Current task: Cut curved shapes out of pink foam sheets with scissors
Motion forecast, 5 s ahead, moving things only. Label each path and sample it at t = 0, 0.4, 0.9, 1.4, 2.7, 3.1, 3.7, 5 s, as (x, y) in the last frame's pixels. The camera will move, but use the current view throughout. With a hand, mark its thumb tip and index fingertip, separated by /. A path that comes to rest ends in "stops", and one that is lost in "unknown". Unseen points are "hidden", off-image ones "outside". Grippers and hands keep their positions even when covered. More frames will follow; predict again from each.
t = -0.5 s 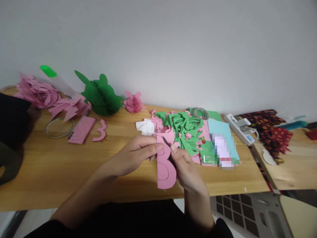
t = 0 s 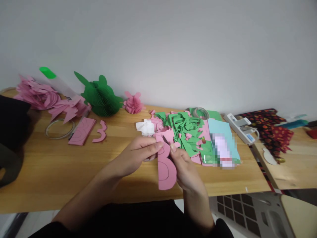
pink B-shaped foam piece: (165, 165) (166, 162) (165, 161) (159, 161) (159, 158) stops
small black scissors: (169, 145) (168, 144) (168, 144) (167, 148) (180, 180) (181, 177) (178, 181) (176, 170)
left hand: (164, 143)/(151, 158) (163, 142)/(152, 157) (162, 142)/(154, 157) (162, 140)/(153, 155) (135, 104)/(130, 98) (139, 97)/(137, 94) (146, 99)/(141, 92) (138, 110)/(137, 90)
right hand: (172, 144)/(168, 167) (170, 144)/(168, 166) (168, 143)/(166, 166) (168, 144)/(169, 171) (187, 177)/(176, 188) (187, 175)/(177, 185) (183, 176)/(174, 188) (179, 164)/(174, 179)

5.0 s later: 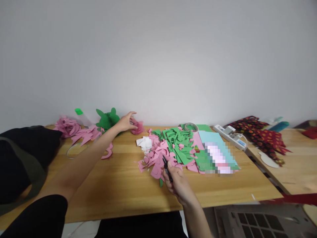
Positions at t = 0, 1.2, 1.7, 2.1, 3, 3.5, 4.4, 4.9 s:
pink B-shaped foam piece: (158, 167) (149, 165) (151, 168) (155, 171) (147, 182) (145, 186) (138, 188) (159, 161)
small black scissors: (167, 168) (156, 156) (155, 150) (155, 150) (154, 153) (155, 155) (156, 158) (176, 148)
left hand: (138, 129)/(137, 115) (152, 150)/(150, 155) (150, 144)/(146, 153) (150, 145)/(146, 154) (148, 147)/(139, 156) (149, 150)/(137, 159) (152, 152)/(137, 159) (161, 140)/(154, 149)
right hand: (168, 160)/(168, 179) (158, 148)/(158, 169) (154, 143)/(156, 163) (153, 144)/(157, 165) (154, 147)/(158, 169) (155, 150)/(162, 174) (158, 152)/(164, 176) (178, 139)/(170, 154)

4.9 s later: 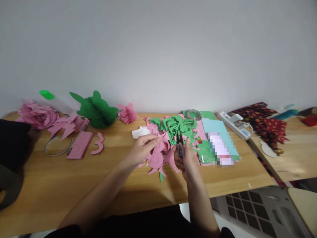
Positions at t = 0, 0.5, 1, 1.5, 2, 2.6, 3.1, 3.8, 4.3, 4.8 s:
pink B-shaped foam piece: (158, 154) (159, 154) (152, 155) (140, 120) (114, 103) (121, 110) (123, 112) (123, 112) (120, 111) (120, 110)
small black scissors: (181, 146) (172, 144) (171, 150) (180, 113) (163, 121) (147, 127) stops
left hand: (163, 138)/(154, 148) (160, 148)/(157, 149) (145, 145)/(147, 148) (152, 121)/(151, 137) (121, 98)/(134, 110) (132, 107)/(135, 117) (133, 110)/(136, 120) (133, 110)/(138, 117) (131, 110)/(132, 122) (130, 110)/(131, 124)
right hand: (184, 136)/(172, 152) (160, 146)/(161, 153) (156, 155)/(168, 164) (155, 116)/(162, 125) (162, 123)/(151, 135) (149, 119)/(145, 140) (149, 118)/(147, 142) (150, 117)/(146, 141) (149, 120)/(149, 144) (149, 123)/(151, 147)

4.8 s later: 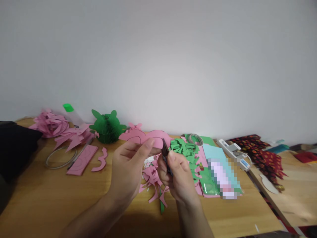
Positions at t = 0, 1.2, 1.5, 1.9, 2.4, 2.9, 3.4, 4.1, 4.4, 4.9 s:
pink B-shaped foam piece: (146, 137) (147, 139) (147, 138) (150, 133) (153, 131) (153, 134) (156, 132) (157, 132) (160, 132) (162, 132)
left hand: (155, 138)/(153, 150) (157, 144)/(155, 157) (157, 144)/(156, 155) (156, 141)/(153, 150) (153, 139)/(150, 143) (157, 144)/(156, 154) (158, 144)/(159, 150) (158, 146)/(156, 154) (158, 144)/(159, 148) (157, 144)/(157, 149)

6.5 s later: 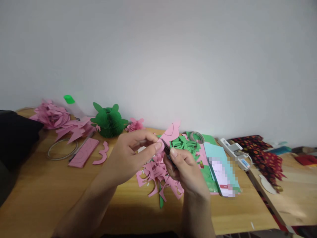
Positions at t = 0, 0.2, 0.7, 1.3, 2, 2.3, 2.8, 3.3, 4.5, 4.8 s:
pink B-shaped foam piece: (169, 136) (170, 136) (169, 140) (170, 140) (182, 164) (184, 170) (176, 170) (178, 161) (187, 155) (187, 156)
small black scissors: (168, 151) (168, 151) (166, 153) (169, 152) (191, 168) (194, 169) (186, 176) (187, 179) stops
left hand: (160, 144)/(162, 152) (160, 144)/(161, 152) (157, 146)/(157, 156) (164, 148)/(165, 152) (178, 172)/(177, 171) (169, 159)/(168, 162) (179, 167)/(172, 175) (173, 154)/(169, 152) (178, 163)/(176, 157) (179, 163)/(177, 158)
right hand: (170, 148)/(173, 173) (170, 148)/(174, 174) (168, 149)/(175, 173) (171, 150)/(177, 172) (183, 165)/(183, 173) (185, 170)/(187, 178) (177, 176)/(182, 184) (191, 181)/(182, 194) (192, 174)/(186, 187) (193, 174)/(186, 188)

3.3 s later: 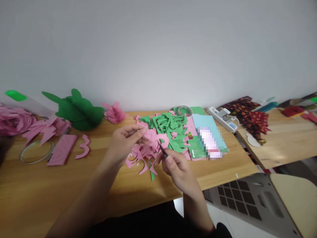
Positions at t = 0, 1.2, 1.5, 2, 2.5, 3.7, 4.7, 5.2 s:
pink B-shaped foam piece: (155, 138) (160, 129) (160, 129) (160, 130) (159, 130) (159, 133) (156, 135) (152, 136)
small black scissors: (164, 152) (162, 151) (162, 151) (161, 151) (161, 152) (160, 152) (158, 150) (157, 152)
left hand: (149, 131)/(145, 131) (150, 139)/(150, 134) (151, 139)/(149, 135) (151, 139)/(149, 135) (150, 140)/(149, 135) (152, 140)/(150, 141) (148, 136)/(147, 141) (146, 136)/(145, 142)
right hand: (165, 154)/(161, 167) (163, 146)/(162, 160) (163, 147)/(161, 161) (163, 147)/(163, 161) (162, 147)/(163, 163) (161, 149)/(164, 164) (159, 149)/(164, 166) (159, 151)/(161, 167)

